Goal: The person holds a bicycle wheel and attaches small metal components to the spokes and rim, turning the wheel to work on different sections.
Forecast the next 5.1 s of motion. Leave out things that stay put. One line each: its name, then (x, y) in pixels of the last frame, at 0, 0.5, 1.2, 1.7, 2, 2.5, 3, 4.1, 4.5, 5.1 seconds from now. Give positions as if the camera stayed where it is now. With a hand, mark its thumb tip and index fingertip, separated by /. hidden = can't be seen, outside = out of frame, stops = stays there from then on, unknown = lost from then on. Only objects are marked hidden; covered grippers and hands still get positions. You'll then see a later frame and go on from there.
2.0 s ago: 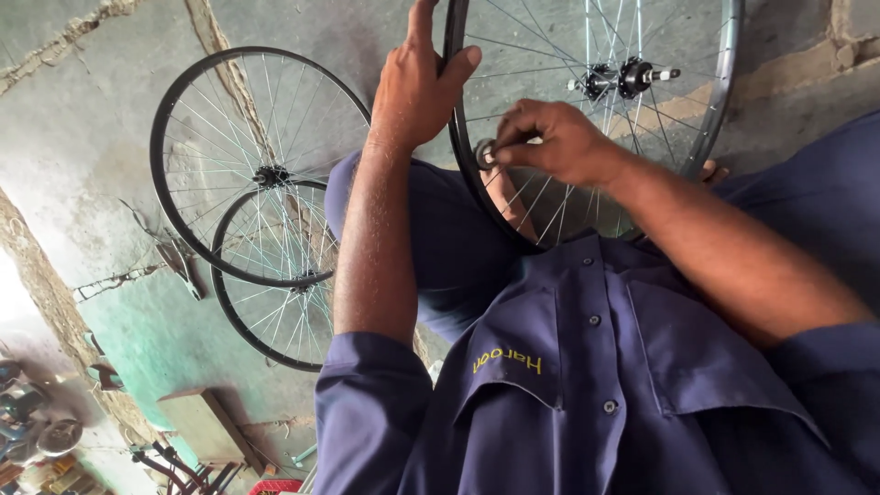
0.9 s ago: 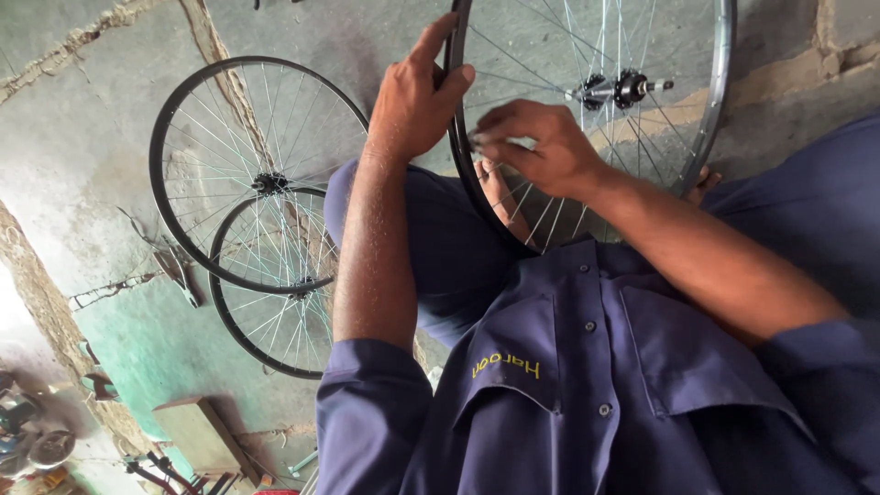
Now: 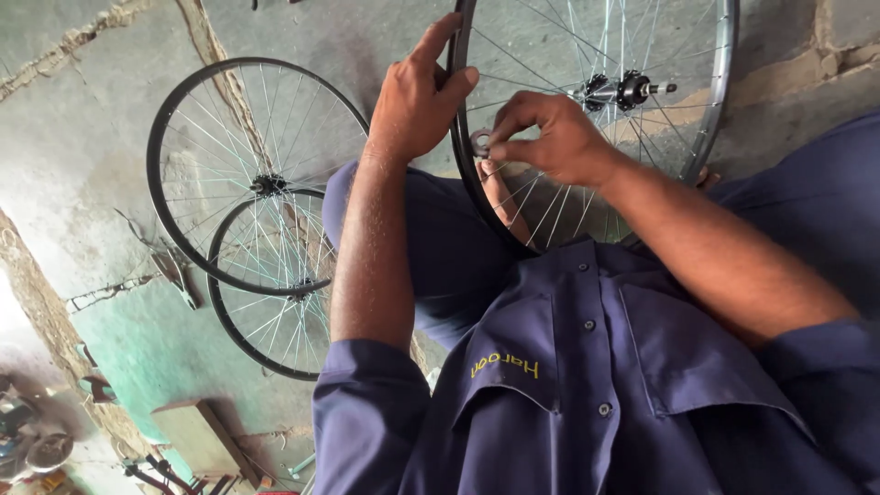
small round metal spoke wrench: (483, 142) (490, 145) (487, 143) (487, 147) (486, 142) (489, 140) (484, 137) (486, 165) (487, 159) (487, 156)
left hand: (471, 75)/(451, 14) (472, 72)/(453, 11) (474, 74)/(456, 10) (470, 73)/(452, 11) (472, 72)/(451, 10) (469, 70)/(449, 7) (471, 68)/(450, 6) (468, 62)/(448, 0) (465, 60)/outside (469, 54)/outside
right hand: (485, 161)/(488, 135) (484, 160)/(489, 129) (482, 151)/(481, 127) (478, 152)/(483, 119) (484, 155)/(498, 124) (485, 156)/(489, 126) (479, 164)/(475, 121) (492, 173)/(494, 158) (491, 171)/(493, 147) (489, 175)/(482, 145)

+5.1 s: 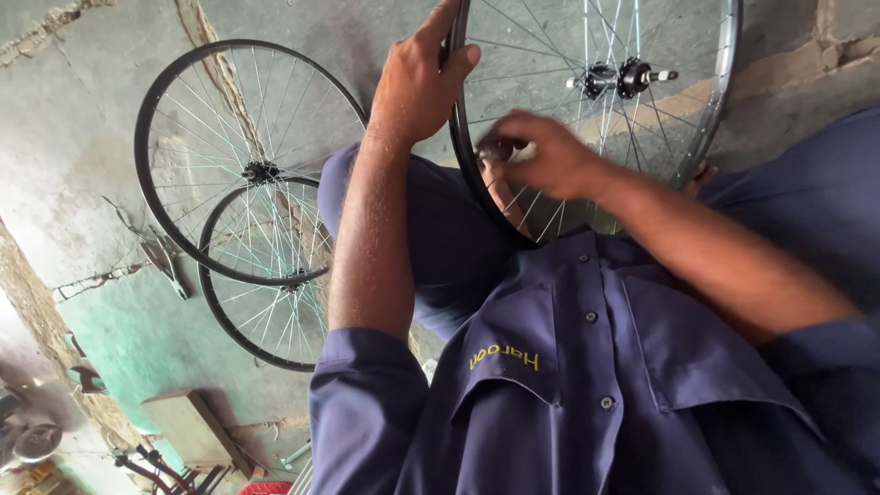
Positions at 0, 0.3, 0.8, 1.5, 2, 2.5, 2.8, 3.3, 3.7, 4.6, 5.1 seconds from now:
small round metal spoke wrench: (490, 153) (494, 154) (493, 157) (490, 171) (486, 135) (484, 128) (484, 134) (484, 134) (489, 138) (484, 133) (494, 182)
left hand: (475, 50)/outside (474, 51)/outside (475, 53)/outside (472, 29)/outside (471, 56)/outside (471, 54)/outside (468, 54)/outside (468, 54)/outside (467, 59)/(453, 2) (471, 55)/outside (478, 34)/outside
right hand: (491, 171)/(485, 142) (492, 173)/(480, 145) (491, 170)/(500, 145) (490, 187)/(484, 162) (490, 145)/(496, 125) (484, 155)/(481, 121) (480, 155)/(479, 112) (484, 148)/(492, 123) (483, 152)/(487, 122) (483, 150)/(489, 120) (499, 189)/(492, 174)

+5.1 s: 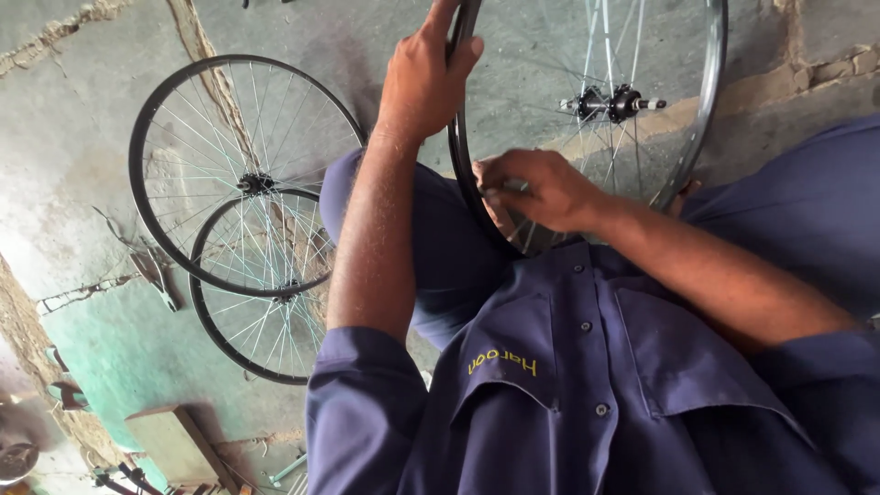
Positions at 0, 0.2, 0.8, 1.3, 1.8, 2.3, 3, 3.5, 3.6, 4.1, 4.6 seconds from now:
small round metal spoke wrench: (490, 190) (497, 177) (487, 149) (484, 143) (483, 147) (488, 151) (493, 150) (488, 145) stops
left hand: (475, 48)/outside (475, 61)/(459, 3) (475, 66)/(460, 8) stops
right hand: (495, 197)/(488, 182) (504, 191)/(500, 173) (482, 158)/(488, 131) (480, 165)/(479, 124) (486, 160)/(488, 136) (481, 163)/(485, 132) (481, 164)/(493, 136) (479, 164)/(488, 131) (480, 164)/(481, 134) (487, 154)/(490, 137) (490, 154)/(485, 139)

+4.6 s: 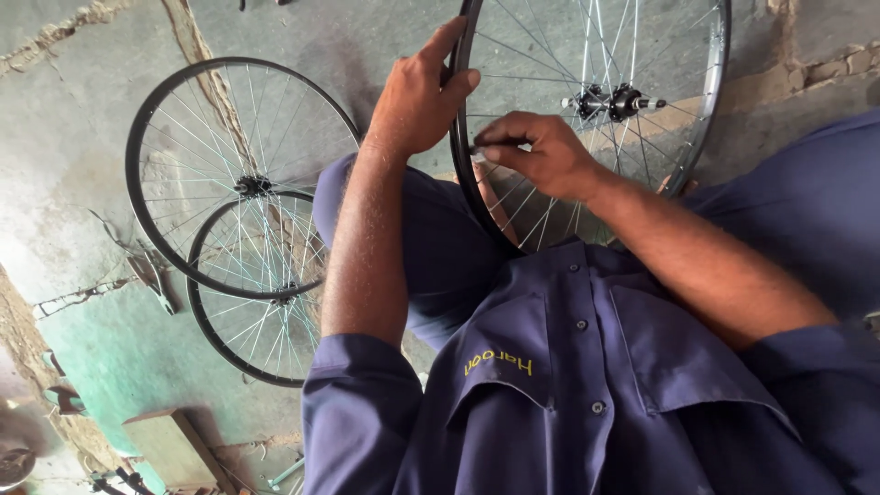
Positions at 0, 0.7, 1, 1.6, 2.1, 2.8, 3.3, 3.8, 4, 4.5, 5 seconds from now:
black-rimmed spoked bicycle wheel: (605, 103) (599, 107) (591, 102) (596, 103) (595, 98) (596, 100) (595, 101) (595, 96) (593, 97) (592, 99) (587, 107)
small round metal spoke wrench: (478, 150) (482, 161) (486, 200) (474, 145) (474, 148) (477, 149) (477, 150) (477, 148) (476, 144) (472, 146) (475, 180)
left hand: (473, 73)/(454, 15) (476, 63)/(458, 8) (470, 54)/outside (470, 57)/(450, 4) (466, 61)/(447, 6) (470, 62)/(451, 9) (469, 62)/(450, 8) (467, 62)/(450, 7) (467, 59)/(450, 5) (467, 63)/(449, 8) (466, 54)/(446, 3)
right hand: (486, 157)/(481, 142) (480, 166)/(478, 162) (489, 209)/(485, 195) (479, 159)/(481, 140) (472, 166)/(467, 129) (472, 166)/(474, 129) (475, 162)/(473, 136) (473, 160)/(486, 133) (470, 166)/(467, 131) (475, 157)/(476, 136) (476, 196)/(471, 173)

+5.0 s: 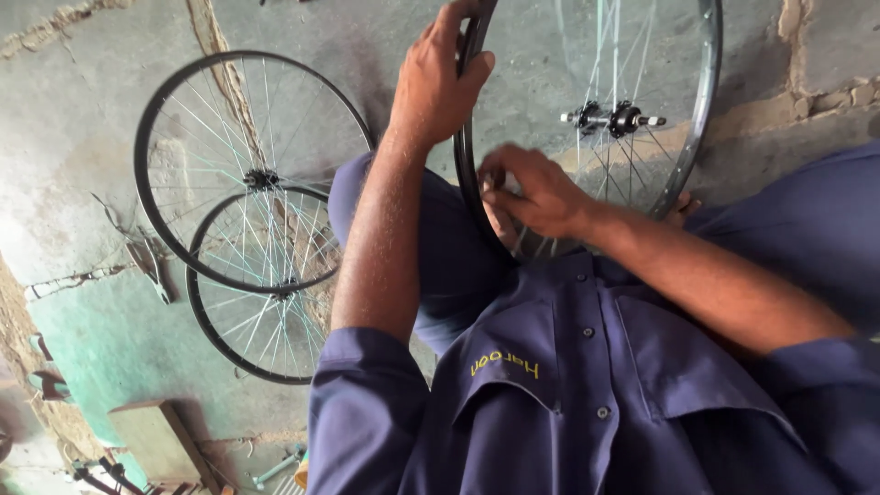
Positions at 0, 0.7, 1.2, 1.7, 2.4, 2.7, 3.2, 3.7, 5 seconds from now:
black-rimmed spoked bicycle wheel: (604, 118) (624, 108) (619, 112) (622, 112) (622, 112) (623, 111) (624, 111) (623, 110) (617, 107)
small round metal spoke wrench: (488, 183) (496, 150) (495, 153) (496, 153) (498, 155) (497, 154) (504, 159) (500, 151) (511, 169)
left hand: (487, 59)/(472, 7) (493, 79)/(478, 21) (492, 78)/(478, 19) (495, 81)/(479, 20) (494, 80)/(479, 19) (496, 81)/(479, 20) (495, 81)/(480, 21) (497, 80)/(479, 17) (488, 74)/(472, 20)
right hand: (488, 199)/(485, 176) (498, 151)/(497, 143) (495, 168)/(494, 145) (497, 168)/(504, 144) (499, 168)/(505, 143) (503, 168)/(502, 147) (494, 169)/(502, 144) (492, 174)/(492, 139) (515, 189)/(514, 169)

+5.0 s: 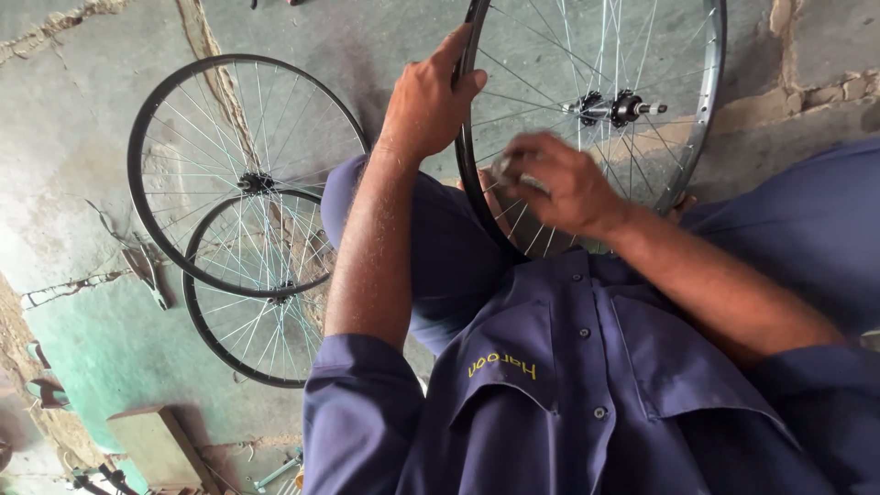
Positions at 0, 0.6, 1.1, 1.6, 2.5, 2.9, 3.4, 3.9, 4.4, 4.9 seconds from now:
small round metal spoke wrench: (503, 170) (490, 166) (492, 162) (490, 170) (491, 161) (491, 165) (498, 211) (487, 159) (493, 166) (489, 168)
right hand: (507, 190)/(506, 170) (482, 178)/(488, 145) (488, 180)/(489, 155) (491, 181)/(496, 150) (487, 180)/(487, 154) (485, 184)/(480, 157) (510, 229)/(498, 213) (489, 167)/(487, 159) (492, 184)/(483, 154) (490, 181)/(489, 158)

